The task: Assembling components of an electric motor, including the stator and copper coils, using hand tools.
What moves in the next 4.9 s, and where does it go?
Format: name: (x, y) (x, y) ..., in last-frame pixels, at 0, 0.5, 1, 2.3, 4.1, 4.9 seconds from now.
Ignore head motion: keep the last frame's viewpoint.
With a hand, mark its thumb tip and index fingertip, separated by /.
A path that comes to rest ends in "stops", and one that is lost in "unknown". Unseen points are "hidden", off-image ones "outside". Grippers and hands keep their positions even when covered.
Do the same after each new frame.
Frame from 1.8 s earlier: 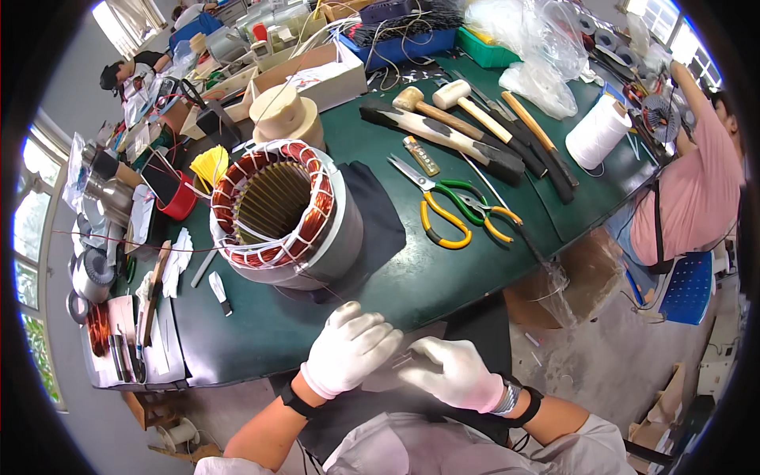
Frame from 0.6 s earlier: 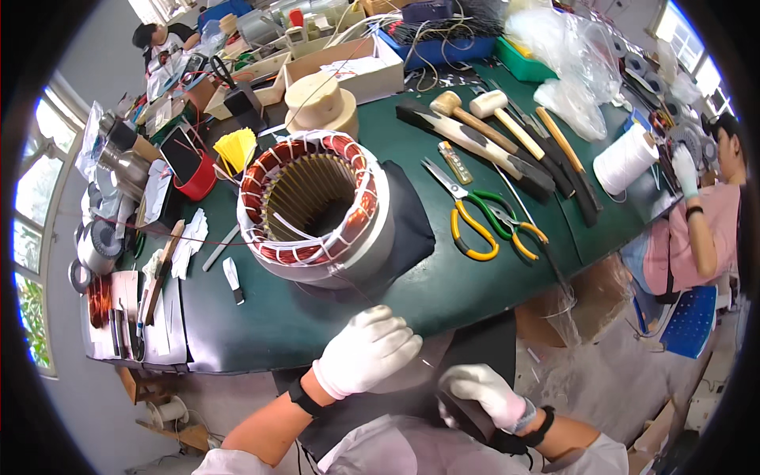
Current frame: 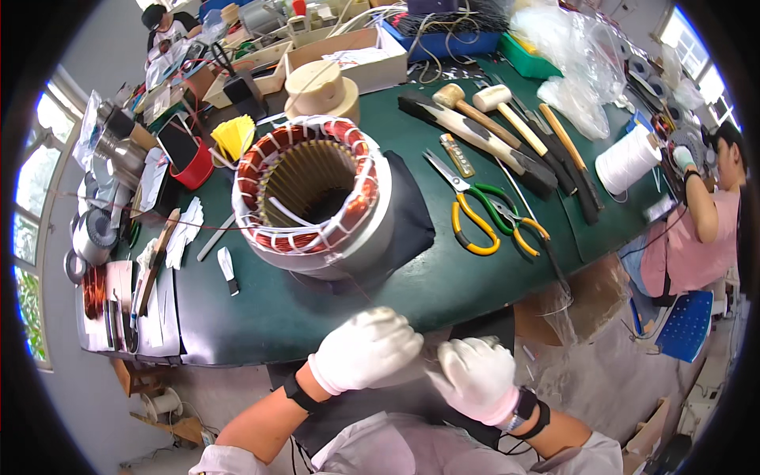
dark sandpaper piece: (435, 360) (457, 380) (454, 396) (429, 360) (488, 386) (468, 390)
left hand: (403, 354)/(416, 336) (406, 352)/(421, 334) (405, 355)/(420, 338) (404, 355)/(419, 337) (404, 347)/(421, 334) (291, 267)/(326, 247)
right hand: (431, 372)/(445, 357) (446, 378)/(459, 363) (436, 372)/(425, 375) (424, 373)/(440, 355) (461, 391)/(481, 375) (455, 384)/(474, 352)

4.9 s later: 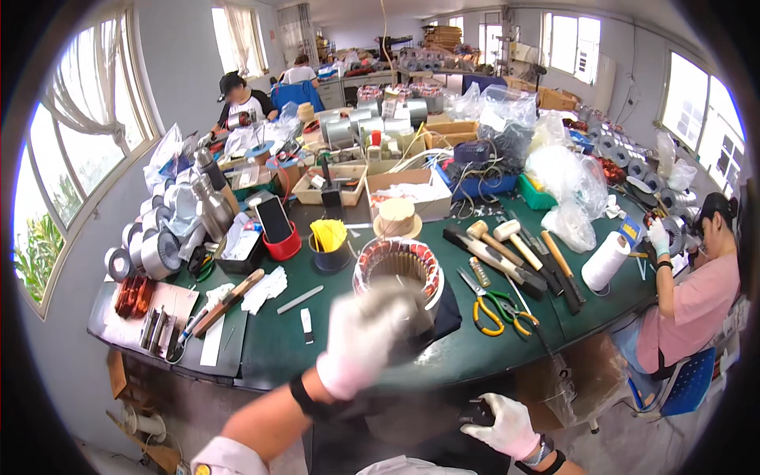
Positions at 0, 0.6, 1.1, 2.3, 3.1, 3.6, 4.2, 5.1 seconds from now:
dark sandpaper piece: (477, 412) (514, 308) (534, 307) stops
white marker with blue tip: (192, 323) (192, 323) (192, 323) (434, 403) (466, 294) (468, 285) (483, 257) (306, 363)
blue marker cap: (183, 337) (183, 337) (183, 337) (392, 416) (319, 363) (317, 364) (316, 362) (210, 351)
left hand: (405, 302)/(417, 299) (263, 292)/(263, 279) (280, 334)/(276, 318) (395, 428)/(393, 415) (322, 367)/(315, 363) (321, 369)/(315, 365) (317, 368)/(313, 365) (219, 354)/(214, 354)
right hand: (465, 427)/(480, 402) (510, 315)/(524, 279) (470, 355)/(473, 342) (411, 413)/(407, 406) (455, 303)/(457, 298) (456, 300)/(455, 300) (462, 268)/(464, 274) (342, 362)/(340, 355)

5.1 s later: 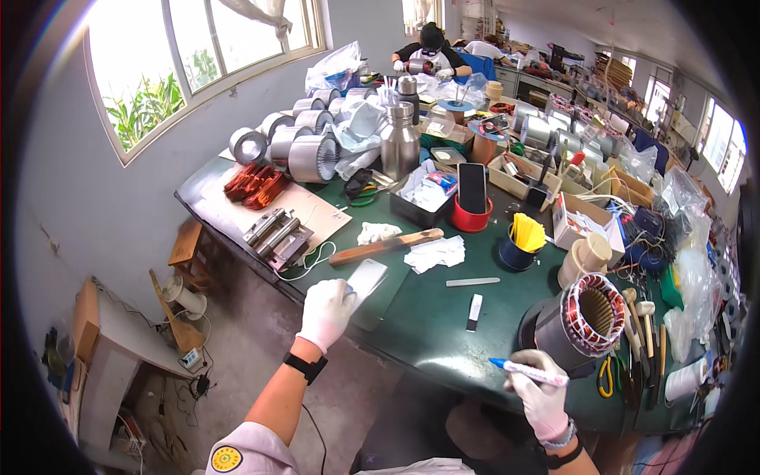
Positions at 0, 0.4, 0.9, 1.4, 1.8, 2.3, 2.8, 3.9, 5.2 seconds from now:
white marker with blue tip: (528, 372) (433, 287) (397, 267) (405, 264) (442, 316) (454, 383) (348, 273) (352, 263) (352, 263)
blue marker cap: (349, 290) (360, 294) (360, 295) (362, 297) (362, 313) (416, 373) (323, 287) (323, 270) (323, 270)
yellow-handled scissors: (608, 373) (608, 373) (608, 373) (608, 373) (608, 373) (608, 373) (608, 373) (608, 373) (631, 350)
small white paper strip: (365, 281) (372, 295) (371, 294) (374, 295) (366, 293) stops
left hand: (352, 295)/(345, 292) (364, 298)/(362, 294) (365, 303)/(362, 292) (367, 302)/(364, 291) (368, 316)/(369, 301) (413, 379)/(424, 363) (326, 293)/(321, 277) (570, 298)/(560, 276) (570, 358)/(555, 314)
right hand: (514, 371)/(512, 363) (418, 287)/(416, 285) (385, 268)/(386, 269) (389, 262)/(388, 263) (424, 317)/(424, 310) (433, 380)/(432, 372) (509, 417)/(516, 403) (601, 396)/(610, 387) (636, 345)/(633, 322)

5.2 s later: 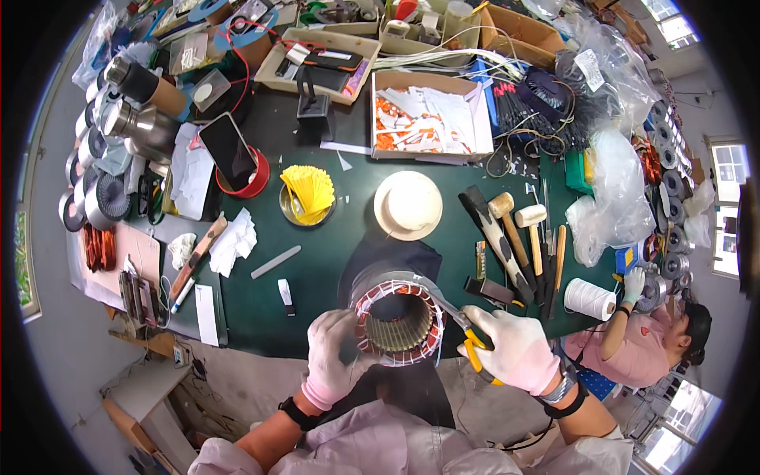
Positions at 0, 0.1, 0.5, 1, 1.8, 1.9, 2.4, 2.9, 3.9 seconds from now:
stator with copper windings: (397, 316) (397, 318) (397, 318) (388, 312) (392, 309) (392, 309) (392, 324) (537, 384) outside
yellow-handled scissors: (470, 335) (474, 334) (478, 327) (460, 302) (460, 302) (460, 302) (460, 302) hidden hidden
left hand: (380, 355)/(351, 317) (381, 357)/(352, 317) (378, 356)/(351, 318) (357, 354)/(343, 323) (373, 314)/(348, 289) (369, 308)/(347, 290) (364, 317)/(346, 303) (523, 377)/(534, 357) outside
right hand: (464, 349)/(470, 311) (469, 349)/(473, 313) (472, 338)/(481, 314) (428, 356)/(441, 335) (413, 313)/(436, 303) (413, 313)/(437, 303) (417, 332)/(435, 321) (518, 399)/(525, 392) outside

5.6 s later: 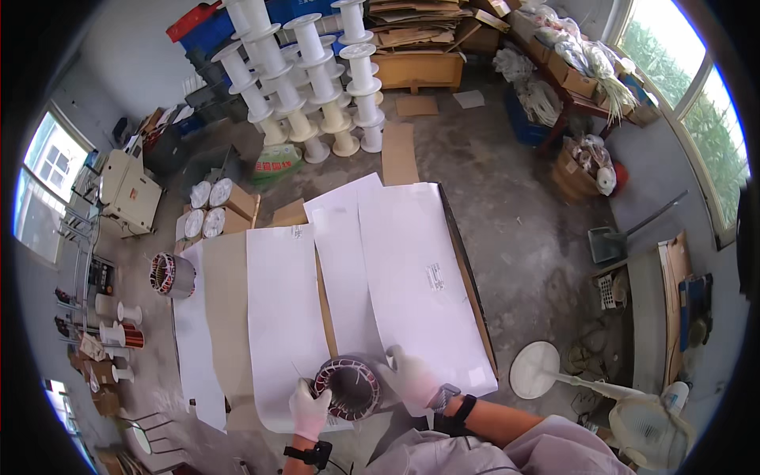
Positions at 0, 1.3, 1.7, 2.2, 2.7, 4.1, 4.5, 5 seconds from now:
stator with copper windings: (349, 387) (351, 386) (347, 388) (347, 389) (372, 332) (438, 187) hidden hidden
left hand: (327, 390)/(315, 388) (328, 390)/(316, 387) (326, 391)/(315, 389) (332, 391)/(320, 389) (343, 335)/(329, 336) (338, 454)/(334, 450) outside outside
right hand: (381, 373)/(387, 355) (467, 308)/(465, 290) (457, 321)/(460, 293) (366, 383)/(381, 368) (390, 321)/(399, 308) (475, 243)/(474, 223) (369, 443)/(357, 434) outside

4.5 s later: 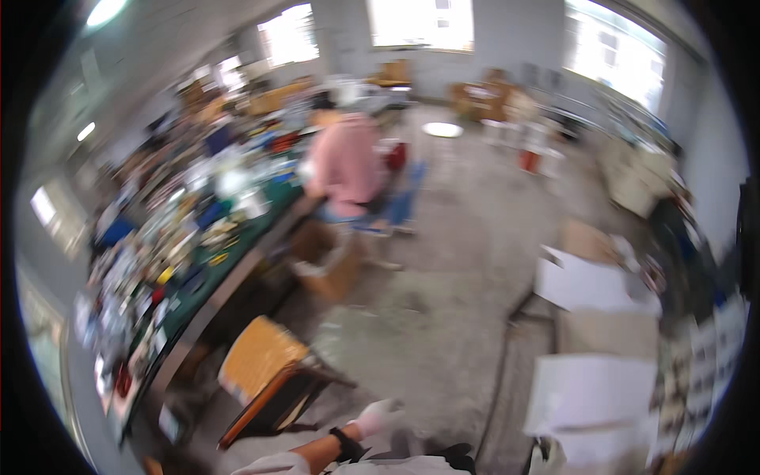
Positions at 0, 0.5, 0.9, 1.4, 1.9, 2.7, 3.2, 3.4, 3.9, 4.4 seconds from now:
dark sandpaper piece: hidden hidden hidden (207, 251) (207, 251) (207, 251) (207, 251) (207, 251) (208, 254) (222, 220)
left hand: (401, 412)/(399, 403) (333, 338)/(331, 333) (279, 310)/(277, 313) (230, 316)/(232, 321) (276, 384)/(280, 387) (399, 310)/(402, 317) (165, 306)/(163, 308) (118, 250)/(117, 251) (146, 235)/(148, 238) (181, 310)/(184, 312)
right hand: (536, 450)/(543, 441) (447, 325)/(447, 318) (356, 248)/(356, 244) (267, 247)/(269, 245) (245, 243)/(245, 244) (243, 283)/(244, 285) (244, 241)/(246, 242) (243, 235)/(246, 234) (220, 256)/(218, 253) (230, 227)/(235, 225)

